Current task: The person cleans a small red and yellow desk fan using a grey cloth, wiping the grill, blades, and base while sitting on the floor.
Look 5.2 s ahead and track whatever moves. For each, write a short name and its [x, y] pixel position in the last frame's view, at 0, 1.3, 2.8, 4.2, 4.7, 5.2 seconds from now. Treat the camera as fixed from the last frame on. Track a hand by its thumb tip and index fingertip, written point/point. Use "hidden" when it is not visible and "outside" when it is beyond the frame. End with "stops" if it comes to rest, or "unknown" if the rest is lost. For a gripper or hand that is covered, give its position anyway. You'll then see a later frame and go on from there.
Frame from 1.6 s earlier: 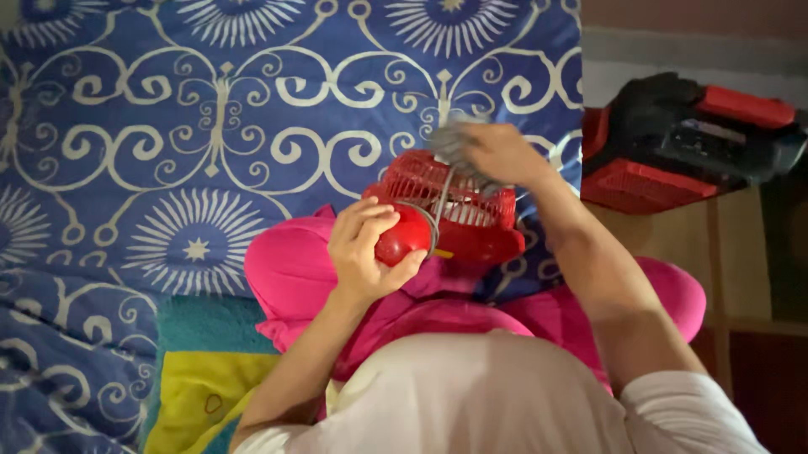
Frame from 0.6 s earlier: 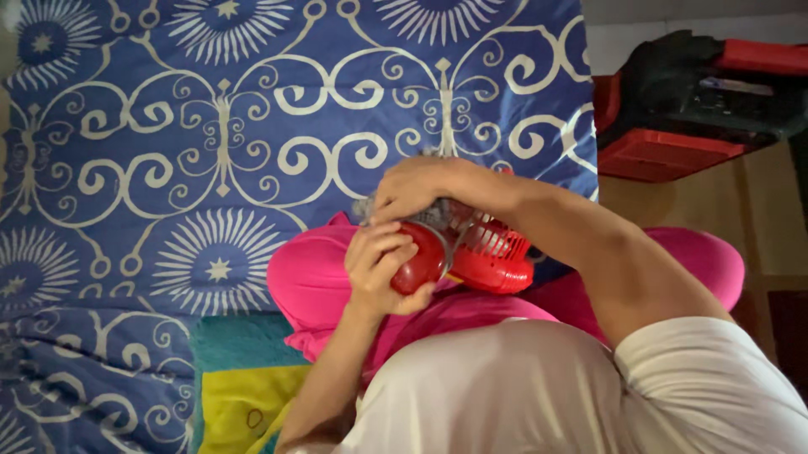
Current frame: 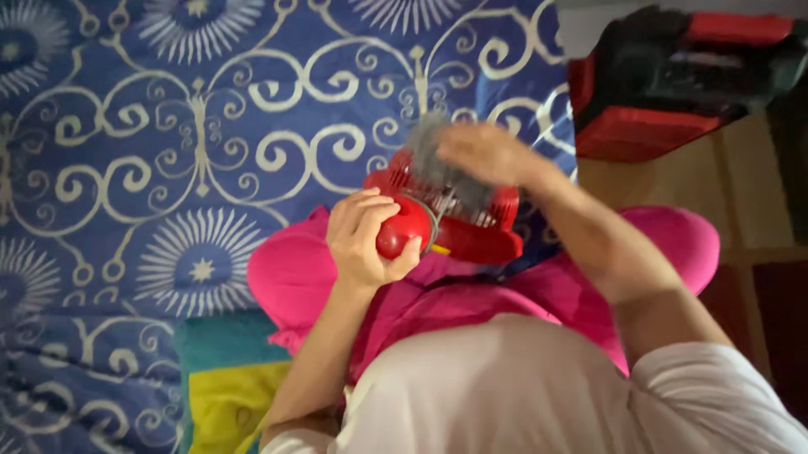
red and yellow desk fan: [442, 212] [467, 159] [403, 165] [458, 207] [474, 217] [481, 203]
grey cloth: [448, 164] [549, 113] [494, 214] [523, 96] [453, 102] [544, 92]
left hand: [417, 233]/[395, 208] [419, 195]/[402, 164] [445, 210]/[421, 164] [409, 170]/[397, 159] [436, 174]/[423, 155] [427, 171]/[413, 174]
right hand: [446, 156]/[443, 150] [516, 135]/[552, 111] [498, 209]/[489, 191] [577, 65]/[579, 43] [425, 163]/[444, 146] [536, 81]/[524, 86]

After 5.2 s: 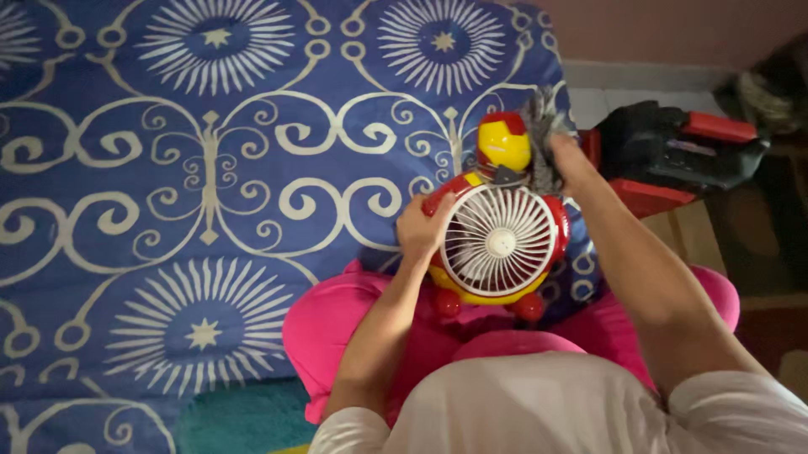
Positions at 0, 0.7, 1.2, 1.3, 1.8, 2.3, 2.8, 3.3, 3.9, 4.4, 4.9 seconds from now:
red and yellow desk fan: [499, 230] [470, 202] [473, 214] [483, 221] [497, 235] [488, 224] [479, 212] [471, 209] [466, 202] [480, 183] [461, 165]
grey cloth: [544, 141] [517, 202] [431, 145] [424, 152] [435, 143] [460, 123] [468, 120] [478, 104] [492, 123] [512, 142] [530, 185]
left hand: [451, 198]/[432, 204] [399, 199]/[398, 194] [420, 205]/[393, 179] [417, 214]/[382, 178] [450, 228]/[461, 208] [458, 263]/[448, 205] [451, 261]/[445, 205] [446, 258]/[436, 208] [434, 248]/[429, 199] [454, 226]/[434, 171] [447, 209]/[415, 171]
right hand: [539, 130]/[525, 137] [524, 203]/[533, 191] [437, 157]/[434, 141] [439, 188]/[410, 165] [457, 159]/[433, 139] [476, 142]/[474, 141] [468, 121]/[467, 123] [479, 124]/[479, 114] [488, 143]/[480, 125] [524, 148]/[523, 133] [526, 218]/[554, 162]

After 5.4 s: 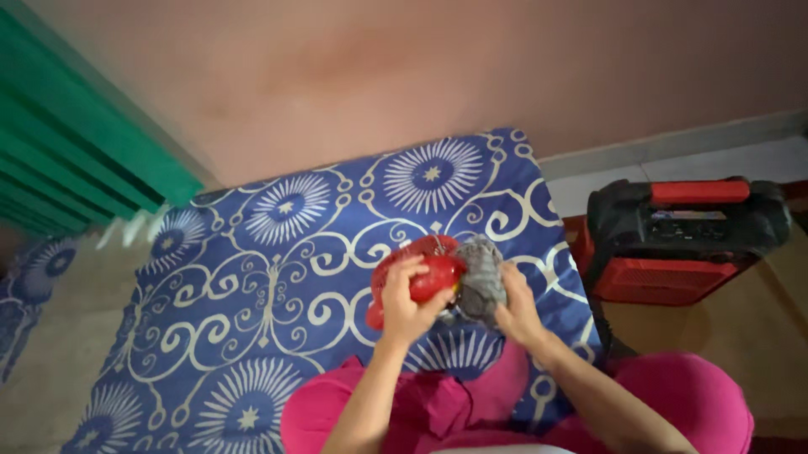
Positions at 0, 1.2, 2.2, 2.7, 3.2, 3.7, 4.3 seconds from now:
red and yellow desk fan: [423, 277] [422, 318] [420, 321] [417, 323] [416, 324] [411, 326] [409, 325]
grey cloth: [480, 277] [479, 297] [484, 288] [491, 299] [501, 300] [506, 299] [492, 291]
left hand: [450, 292]/[423, 267] [454, 319]/[434, 276] [464, 318]/[442, 296] [456, 318]/[445, 306] [460, 324]/[450, 308] [461, 330]/[450, 314] [464, 336]/[457, 333]
right hand: [491, 296]/[486, 268] [482, 302]/[477, 283] [485, 325]/[477, 304] [507, 311]/[494, 296] [505, 307]/[490, 277] [492, 283]/[482, 274] [486, 278]/[491, 274]

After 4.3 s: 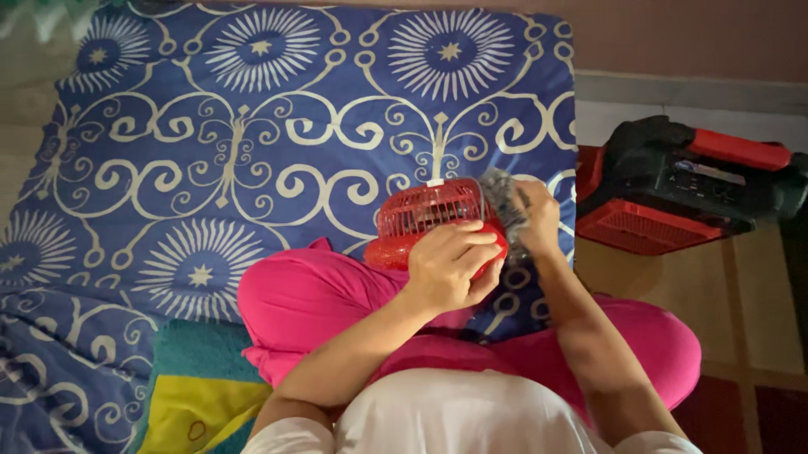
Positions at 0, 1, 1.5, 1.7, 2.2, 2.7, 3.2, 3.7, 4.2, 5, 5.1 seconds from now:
red and yellow desk fan: [438, 228] [434, 230] [435, 238] [432, 240] [434, 237] [436, 230] [449, 217] [444, 219] [443, 218] [458, 227] [456, 231]
grey cloth: [505, 208] [496, 201] [514, 235] [468, 222] [468, 240] [474, 212] [513, 211] [500, 212] [493, 205] [517, 217] [519, 221]
left hand: [499, 254]/[494, 249] [494, 259]/[490, 255] [493, 263]/[487, 254] [505, 277]/[488, 236] [469, 271]/[443, 219] [463, 226]/[414, 182] [509, 213]/[473, 189] [503, 224]/[491, 203] [486, 219]/[474, 207] [493, 216]/[477, 191] [499, 221]/[482, 197]
right hand: [504, 193]/[509, 189] [486, 224]/[478, 214] [529, 223]/[514, 202] [488, 234]/[474, 207] [482, 260]/[484, 228] [473, 237]/[474, 205] [505, 225]/[520, 185] [487, 226]/[494, 191] [482, 233]/[479, 189] [496, 234]/[508, 189] [510, 214]/[512, 188]

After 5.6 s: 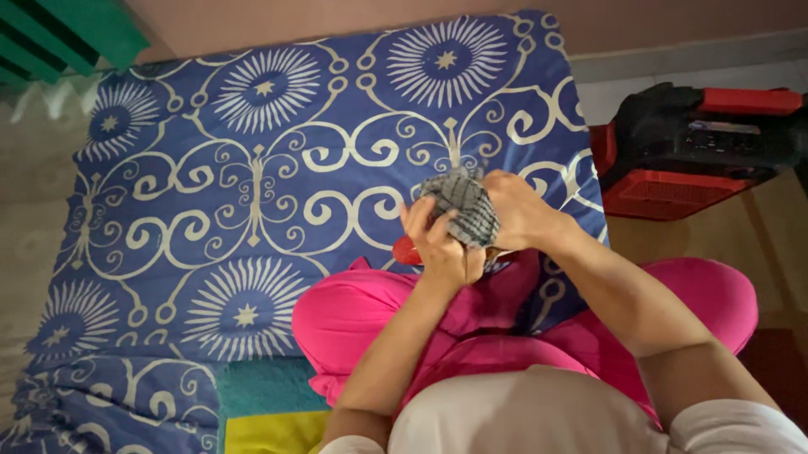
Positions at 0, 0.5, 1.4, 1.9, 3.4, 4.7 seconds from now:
red and yellow desk fan: [457, 227] [459, 235] [466, 231] [472, 228] [484, 243] [452, 220]
grey cloth: [462, 208] [475, 227] [470, 234] [533, 230] [440, 208] [496, 172]
left hand: [481, 236]/[453, 212] [503, 245]/[456, 199] [425, 209]/[441, 167] [478, 198]/[484, 174] [528, 275]/[516, 245] [413, 188]/[398, 171]
right hand: [467, 231]/[466, 206] [470, 253]/[465, 214] [469, 236]/[460, 199] [529, 266]/[524, 210] [444, 220]/[435, 216] [490, 192]/[497, 193]

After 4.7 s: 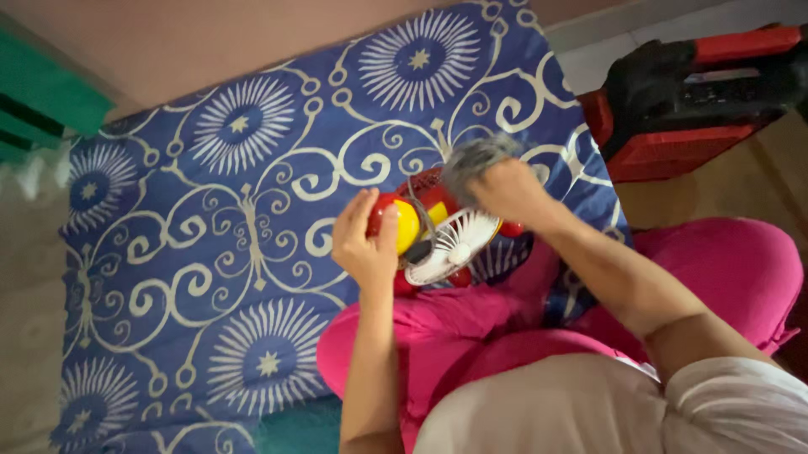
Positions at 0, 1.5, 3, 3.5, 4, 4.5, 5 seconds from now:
red and yellow desk fan: [439, 230] [415, 231] [422, 239] [420, 250] [425, 237] [422, 234] [428, 219]
grey cloth: [477, 166] [390, 240] [522, 211] [325, 251] [404, 286] [511, 181] [534, 206]
left hand: [393, 204]/[373, 191] [299, 249]/[298, 235] [309, 242]/[314, 221] [288, 273]/[317, 226] [300, 252]/[315, 225] [322, 239]/[317, 222] [330, 257]/[332, 210]
right hand: [475, 188]/[483, 187] [404, 280]/[375, 261] [512, 187]/[507, 181] [350, 264]/[305, 243] [445, 330]/[417, 319] [529, 198]/[522, 173] [526, 193]/[504, 194]

